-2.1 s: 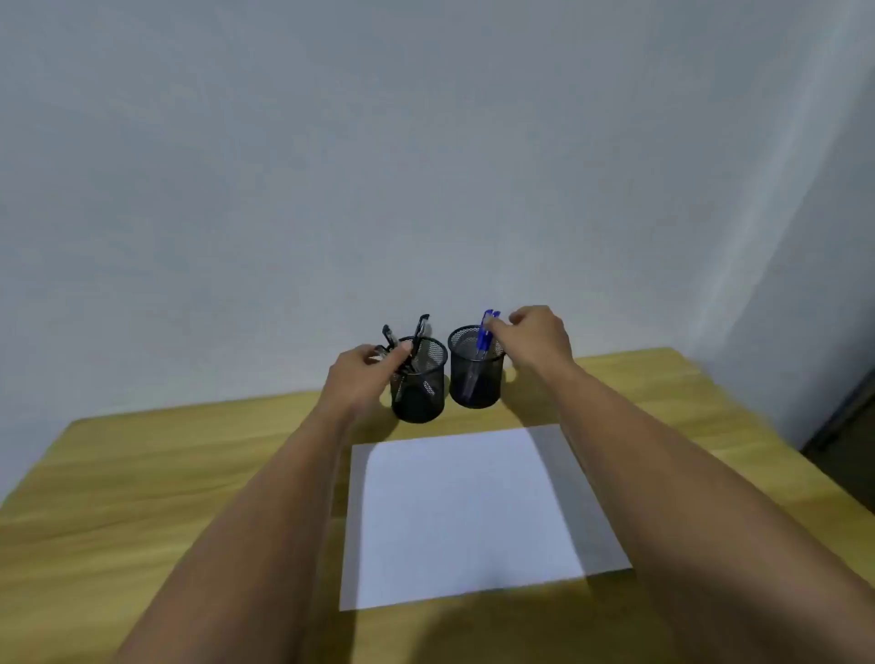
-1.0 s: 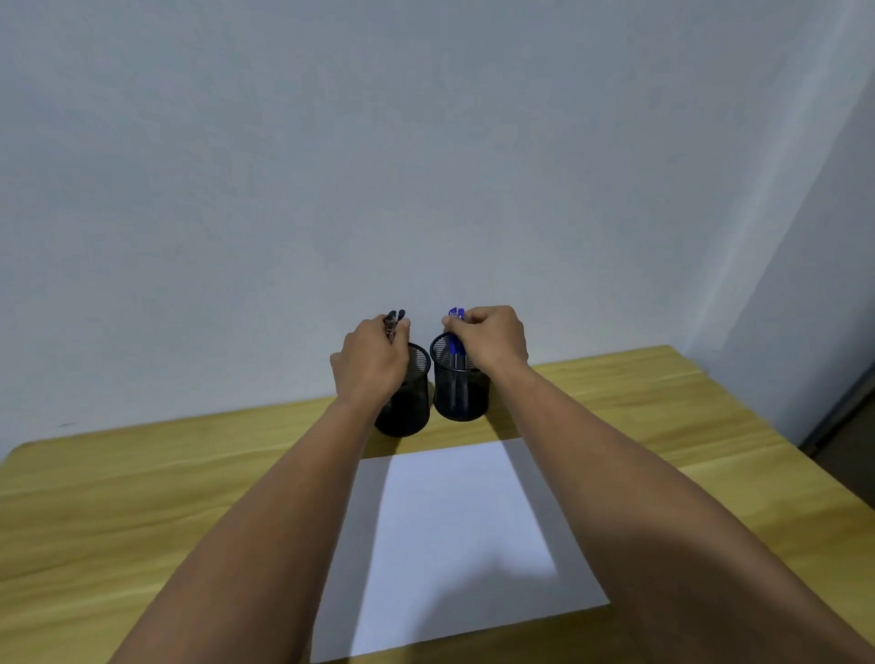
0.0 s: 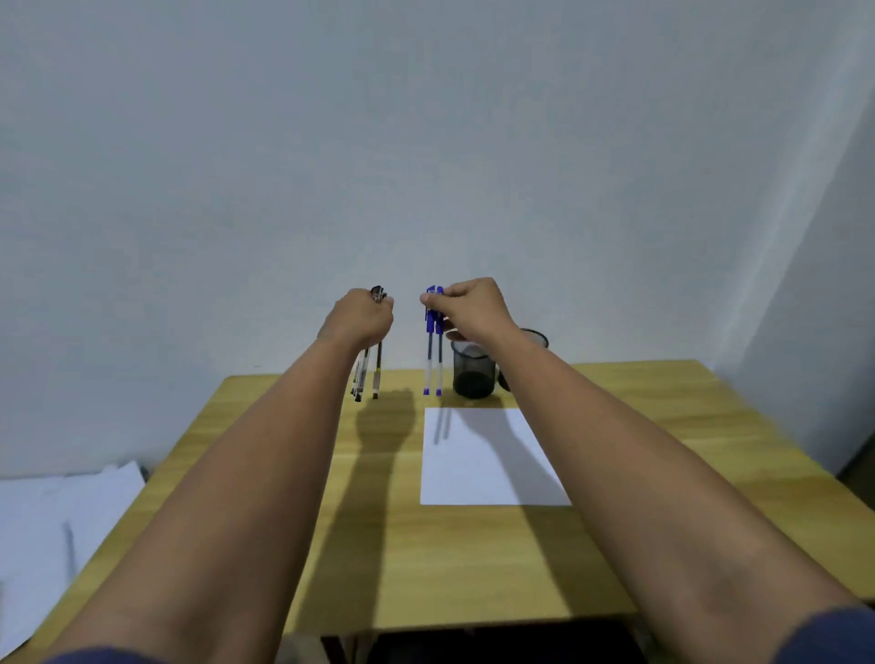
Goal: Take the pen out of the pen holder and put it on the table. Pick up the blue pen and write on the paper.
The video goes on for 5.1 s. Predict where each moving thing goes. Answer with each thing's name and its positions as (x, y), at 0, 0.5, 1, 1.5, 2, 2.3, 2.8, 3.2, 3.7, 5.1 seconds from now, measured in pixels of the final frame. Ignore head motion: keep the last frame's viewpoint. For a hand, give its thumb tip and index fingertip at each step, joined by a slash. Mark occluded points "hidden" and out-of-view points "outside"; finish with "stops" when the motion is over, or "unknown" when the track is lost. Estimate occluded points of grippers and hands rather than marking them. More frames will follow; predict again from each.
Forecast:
blue pen: (439, 340) (378, 449) (386, 450) (431, 387) (497, 369) (549, 374) (510, 415) (526, 433) (504, 390) (473, 407)
blue pen: (429, 340) (358, 449) stops
bunch of black pens: (369, 345) (334, 452) (331, 454) (326, 453) stops
left hand: (386, 297)/(385, 321) (351, 410)/(334, 417) (345, 415)/(331, 415) (396, 398)/(400, 395) (468, 396)/(456, 428) (455, 417)/(435, 450) (407, 431)/(396, 419) (463, 461)/(446, 422) (464, 464)/(444, 418) (460, 457)/(445, 416)
right hand: (424, 299)/(435, 315) (365, 407)/(386, 415) (385, 437)/(388, 427) (430, 384)/(429, 389) (485, 365)/(479, 383) (544, 374)/(534, 373) (510, 423)/(504, 409) (519, 439)/(518, 427) (495, 377)/(482, 383) (443, 406)/(455, 424)

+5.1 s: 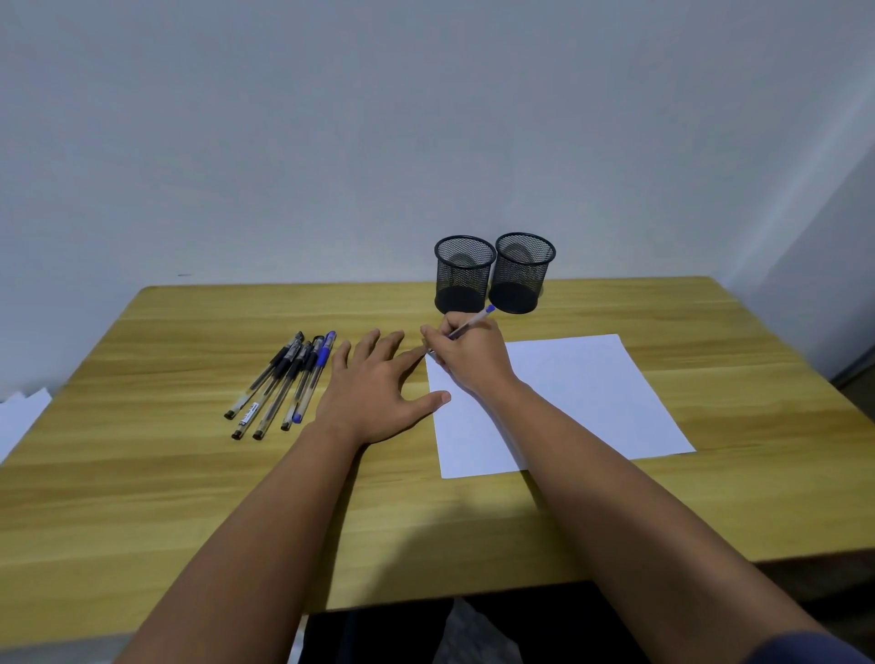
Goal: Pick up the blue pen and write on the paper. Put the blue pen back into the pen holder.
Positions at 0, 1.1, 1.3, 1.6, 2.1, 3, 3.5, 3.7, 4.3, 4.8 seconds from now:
blue pen: (461, 330) (464, 326) (465, 324) (471, 324) (470, 322) (505, 296) (485, 337) (490, 342) (516, 343) (511, 372)
left hand: (446, 391)/(426, 341) (445, 390)/(426, 341) (445, 391)/(426, 341) (445, 391)/(426, 343) (444, 392)/(424, 344) (366, 367)/(373, 340) (387, 365)/(391, 363) (392, 354)/(401, 342) (440, 353)/(448, 336) (477, 327)/(480, 324)
right hand: (424, 329)/(438, 350) (440, 329)/(451, 350) (441, 329)/(455, 348) (446, 325)/(458, 346) (451, 328)/(459, 347) (470, 275)/(475, 303) (470, 334)/(462, 343) (475, 342)/(470, 350) (509, 339)/(509, 350) (509, 385)/(499, 384)

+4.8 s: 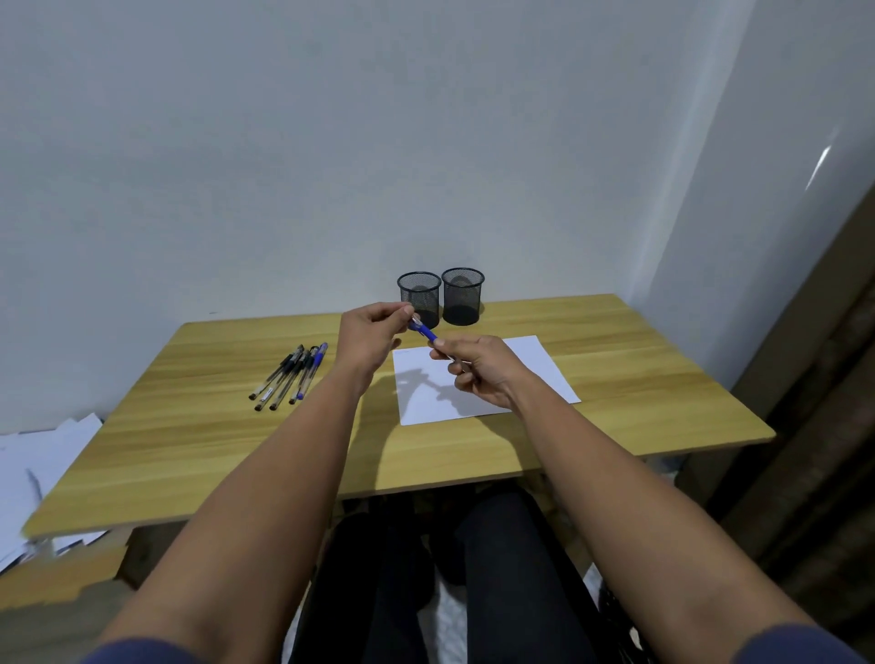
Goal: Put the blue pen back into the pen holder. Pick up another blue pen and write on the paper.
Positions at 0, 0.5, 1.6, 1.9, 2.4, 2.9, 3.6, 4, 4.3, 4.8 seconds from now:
blue pen: (439, 344) (455, 330) (462, 284) stops
blue pen: (312, 371) (312, 371) (312, 371) (312, 371) (312, 371) (318, 374) (379, 319) (430, 290) (445, 286) (511, 284)
left hand: (410, 310)/(413, 310) (424, 289)/(427, 293) (464, 288)/(438, 279) (408, 285)/(391, 276) (304, 348)/(307, 342) (306, 366)/(309, 358) (311, 327)/(316, 323) (401, 316)/(400, 339) (418, 312)/(419, 340) (372, 359)/(366, 370)
right hand: (437, 350)/(432, 352) (452, 330)/(452, 332) (472, 268)/(482, 263) (456, 273)/(456, 275) (342, 345)/(332, 345) (329, 359)/(322, 360) (390, 325)/(385, 322) (416, 302)/(419, 305) (429, 293)/(431, 304) (498, 287)/(500, 300)

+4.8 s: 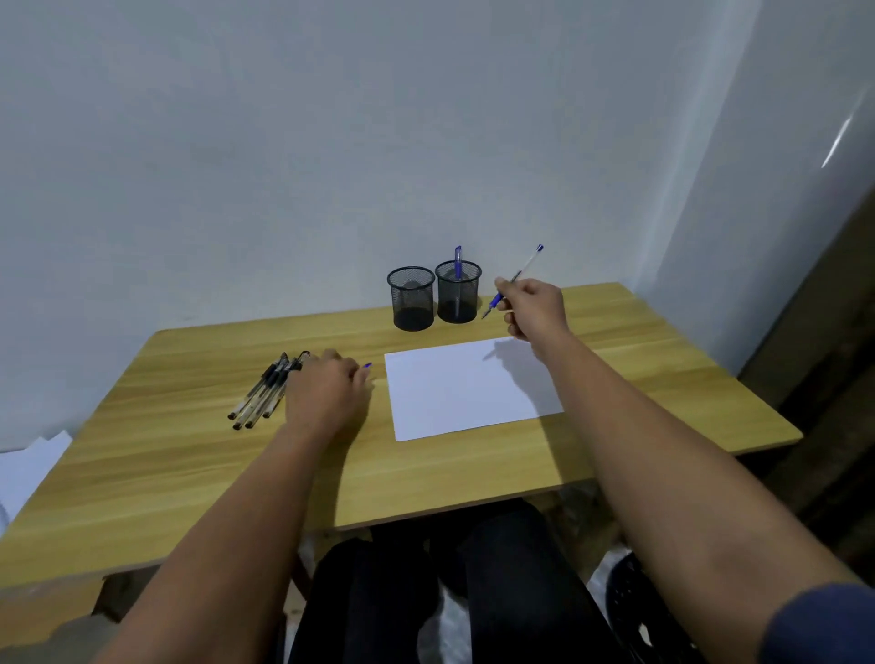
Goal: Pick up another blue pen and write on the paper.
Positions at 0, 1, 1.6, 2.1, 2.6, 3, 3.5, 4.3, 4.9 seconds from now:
blue pen: (513, 281) (448, 325) (447, 335) (446, 334) (448, 332) (449, 332) (453, 330) (452, 331) (462, 323)
left hand: (361, 368)/(355, 379) (400, 378)/(386, 353) (400, 378)/(387, 352) (399, 378)/(387, 353) (400, 377)/(387, 352) (400, 378)/(388, 353) (399, 378)/(387, 353) (399, 378)/(387, 353) (390, 366)/(380, 343)
right hand: (498, 284)/(500, 298) (412, 321)/(425, 339) (415, 334)/(428, 351) (417, 337)/(427, 352) (422, 333)/(429, 350) (427, 336)/(431, 351) (431, 331)/(441, 349) (434, 334)/(446, 348) (436, 322)/(442, 335)

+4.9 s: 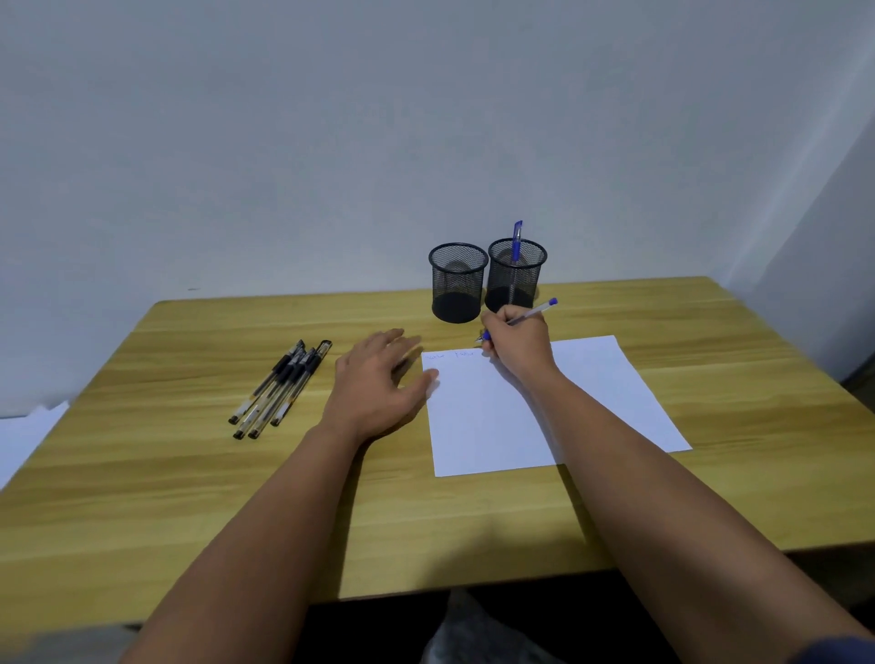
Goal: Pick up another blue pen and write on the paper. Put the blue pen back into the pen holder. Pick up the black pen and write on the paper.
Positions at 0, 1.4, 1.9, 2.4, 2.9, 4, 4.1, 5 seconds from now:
blue pen: (518, 319) (542, 333) (568, 324) (543, 330) (540, 363) (526, 253) (527, 250) (525, 262)
left hand: (429, 372)/(418, 339) (447, 341)/(466, 337) (451, 326)/(472, 321) (463, 303)/(463, 295) (494, 307)/(497, 311) (534, 280)/(495, 260) (534, 276)/(493, 256) (297, 373)/(301, 364)
right hand: (486, 316)/(494, 333) (515, 321)/(527, 330) (551, 306)/(573, 321) (553, 328)/(535, 328) (531, 361)/(528, 365) (529, 234)/(534, 244) (533, 230)/(537, 242) (331, 366)/(313, 363)

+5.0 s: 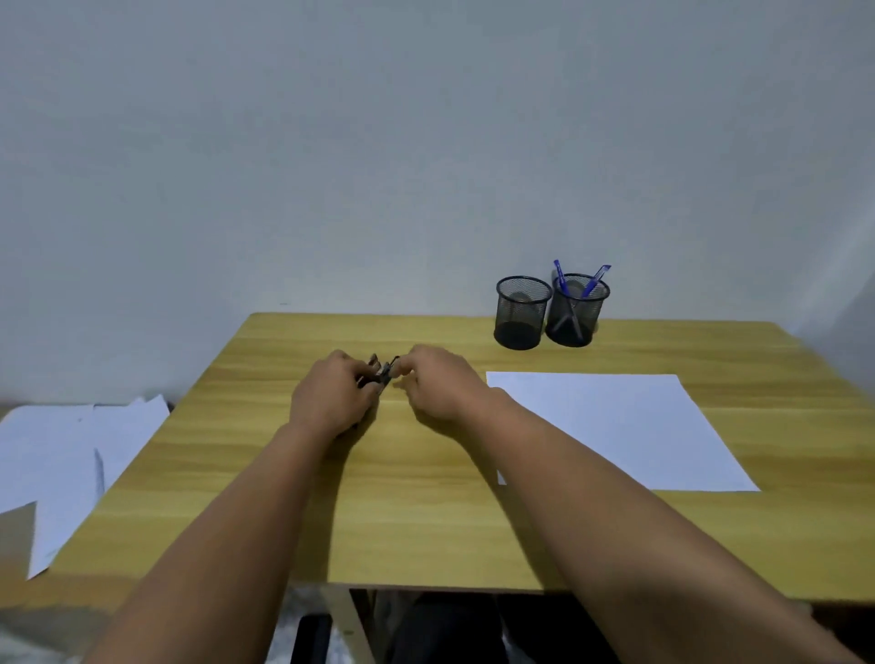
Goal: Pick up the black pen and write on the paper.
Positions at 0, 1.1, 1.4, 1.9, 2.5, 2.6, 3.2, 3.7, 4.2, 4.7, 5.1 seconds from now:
black pen: (381, 382) (513, 310) (571, 295) (633, 314) (666, 355) (646, 360) (589, 357) (589, 359) (601, 355) (590, 358) (591, 358)
left hand: (377, 383)/(379, 375) (426, 321)/(423, 312) (526, 325)/(515, 355) (549, 344)/(532, 379) (473, 393)/(460, 378) (497, 398)/(481, 370) (517, 412)/(496, 373) stops
right hand: (407, 378)/(390, 375) (507, 322)/(511, 329) (543, 296)/(554, 316) (615, 309)/(613, 317) (635, 356)/(628, 364) (613, 355)/(612, 366) (562, 350)/(575, 375) (562, 360)/(578, 380) (571, 337)/(573, 365) (559, 355)/(568, 376) (564, 360)/(572, 380)

